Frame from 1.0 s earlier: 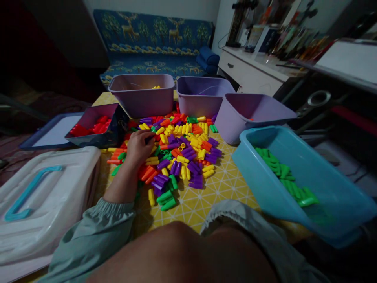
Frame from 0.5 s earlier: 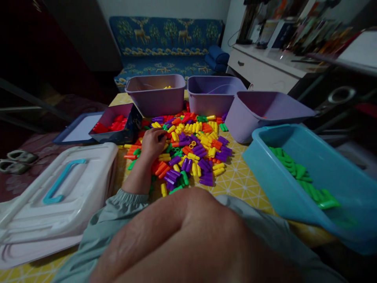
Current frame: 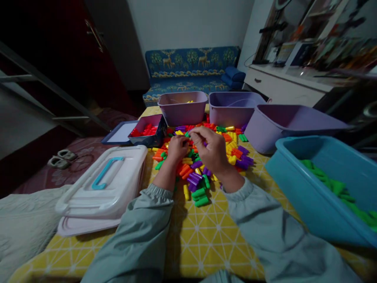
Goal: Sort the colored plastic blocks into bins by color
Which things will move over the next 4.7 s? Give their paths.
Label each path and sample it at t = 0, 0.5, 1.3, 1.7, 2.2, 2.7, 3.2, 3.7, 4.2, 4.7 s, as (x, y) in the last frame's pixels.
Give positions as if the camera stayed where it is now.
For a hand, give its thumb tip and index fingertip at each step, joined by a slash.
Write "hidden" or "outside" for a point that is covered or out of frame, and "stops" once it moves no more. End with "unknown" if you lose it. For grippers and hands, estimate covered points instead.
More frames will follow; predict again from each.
purple plastic block: hidden (203, 145) (203, 149) (204, 149) (204, 143) (221, 129) (225, 99) hidden hidden hidden
left hand: (188, 143)/(190, 141) (188, 143)/(191, 140) (202, 150)/(200, 138) (198, 144)/(197, 140) (195, 145)/(196, 137) (196, 144)/(196, 137) (196, 144)/(196, 138) (197, 141)/(196, 138) (198, 142)/(195, 129) (187, 136)/(189, 136)
right hand: (193, 135)/(188, 136) (199, 149)/(201, 141) (202, 150)/(198, 140) (202, 151)/(199, 143) (201, 145)/(199, 142) (217, 120)/(217, 121) (226, 97)/(231, 94) (195, 134)/(188, 129) (197, 129)/(197, 137) (202, 127)/(202, 131)

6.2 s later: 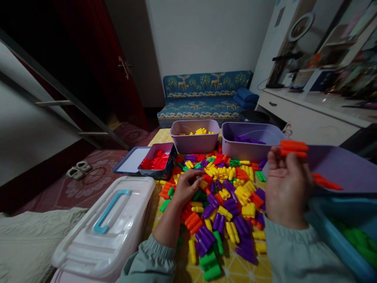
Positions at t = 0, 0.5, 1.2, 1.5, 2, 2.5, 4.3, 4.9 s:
orange plastic block: (293, 149) (315, 156) hidden hidden hidden hidden hidden hidden
yellow plastic block: hidden hidden hidden hidden (221, 179) (201, 173) hidden hidden
right hand: (286, 154)/(286, 150) (316, 161)/(309, 153) (302, 157)/(290, 152) (228, 178)/(222, 165) (221, 174)/(217, 164) (208, 174)/(207, 171) (220, 171)/(223, 164) (219, 170)/(221, 164)

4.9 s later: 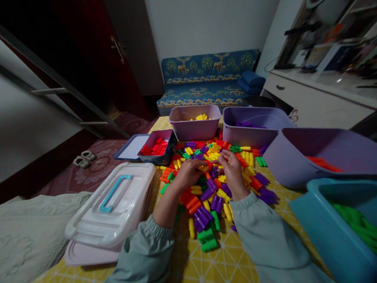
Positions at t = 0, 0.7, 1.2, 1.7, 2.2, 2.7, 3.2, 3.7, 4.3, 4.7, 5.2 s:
green plastic block: hidden hidden hidden hidden hidden (233, 166) (229, 165) (215, 164) (209, 166) (211, 160) (307, 140)
left hand: (202, 173)/(210, 165) (203, 162)/(206, 158) (203, 162)/(204, 157) (204, 154)/(204, 150) (200, 151)/(200, 143) (203, 164)/(204, 159) (203, 164)/(205, 160) (204, 162)/(205, 155) (209, 167)/(208, 164) (208, 166)/(206, 158) (207, 165)/(206, 157)
right hand: (218, 155)/(221, 150) (203, 162)/(202, 156) (203, 165)/(203, 163) (205, 154)/(205, 152) (215, 137)/(215, 136) (239, 173)/(239, 165) (222, 170)/(221, 158) (219, 160)/(215, 160) (207, 171)/(203, 163) (212, 163)/(212, 160) (296, 142)/(296, 134)

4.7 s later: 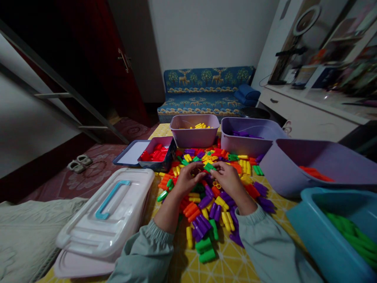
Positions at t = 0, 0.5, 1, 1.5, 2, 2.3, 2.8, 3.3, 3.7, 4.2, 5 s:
green plastic block: (210, 167) (298, 151) hidden hidden hidden hidden hidden hidden hidden hidden hidden
yellow plastic block: (217, 185) (217, 185) (217, 185) (217, 185) (215, 173) (204, 168) (201, 167) (200, 166) stops
yellow plastic block: hidden hidden hidden hidden hidden hidden hidden hidden (216, 177) (209, 166) (214, 165)
left hand: (207, 173)/(205, 165) (206, 172)/(205, 164) (205, 172)/(205, 165) (205, 173)/(206, 170) (206, 173)/(206, 170) (208, 175)/(207, 168) (204, 170)/(205, 167) (203, 169)/(203, 166) (203, 169)/(202, 165) (199, 170)/(201, 163) (199, 165)/(199, 160)
right hand: (210, 170)/(210, 167) (288, 152)/(288, 145) (313, 150)/(302, 145) (223, 189)/(214, 181) (215, 171)/(214, 167) (211, 170)/(206, 162) (217, 174)/(210, 164) (220, 178)/(213, 171) (218, 181)/(213, 171) (207, 171)/(205, 166) (212, 166)/(212, 165)

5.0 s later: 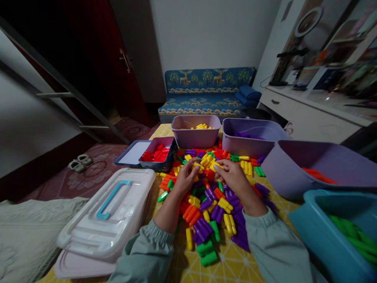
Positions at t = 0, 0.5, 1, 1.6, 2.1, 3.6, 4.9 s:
yellow plastic block: (199, 167) (197, 166) (197, 167) (192, 125) hidden hidden hidden
yellow plastic block: (216, 166) (207, 170) (208, 170) (208, 172) (208, 172) (208, 171) hidden
left hand: (201, 165)/(200, 160) (202, 164)/(203, 163) (203, 173)/(201, 166) (188, 119)/(188, 119) (187, 119)/(187, 120) (198, 187)/(204, 178) (200, 169)/(202, 167)
right hand: (214, 166)/(213, 166) (208, 173)/(204, 167) (210, 171)/(208, 168) (210, 174)/(208, 170) (211, 173)/(208, 170) (211, 173)/(209, 169) (217, 168)/(213, 163)

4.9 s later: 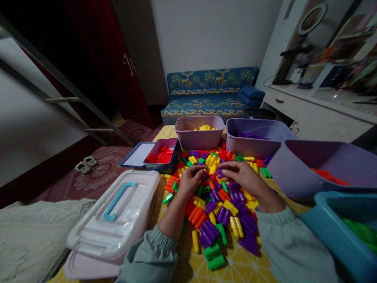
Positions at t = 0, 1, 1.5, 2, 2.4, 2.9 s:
yellow plastic block: hidden hidden (229, 175) (213, 170) (214, 171) (226, 168)
left hand: (205, 171)/(206, 168) (205, 171)/(206, 168) (206, 172)/(206, 169) (210, 174)/(208, 165) (206, 169)/(205, 165) (204, 168)/(197, 166)
right hand: (223, 169)/(219, 164) (251, 189)/(245, 178) (227, 180)/(222, 169) (211, 179)/(208, 165) (211, 177)/(207, 168) (219, 172)/(215, 169)

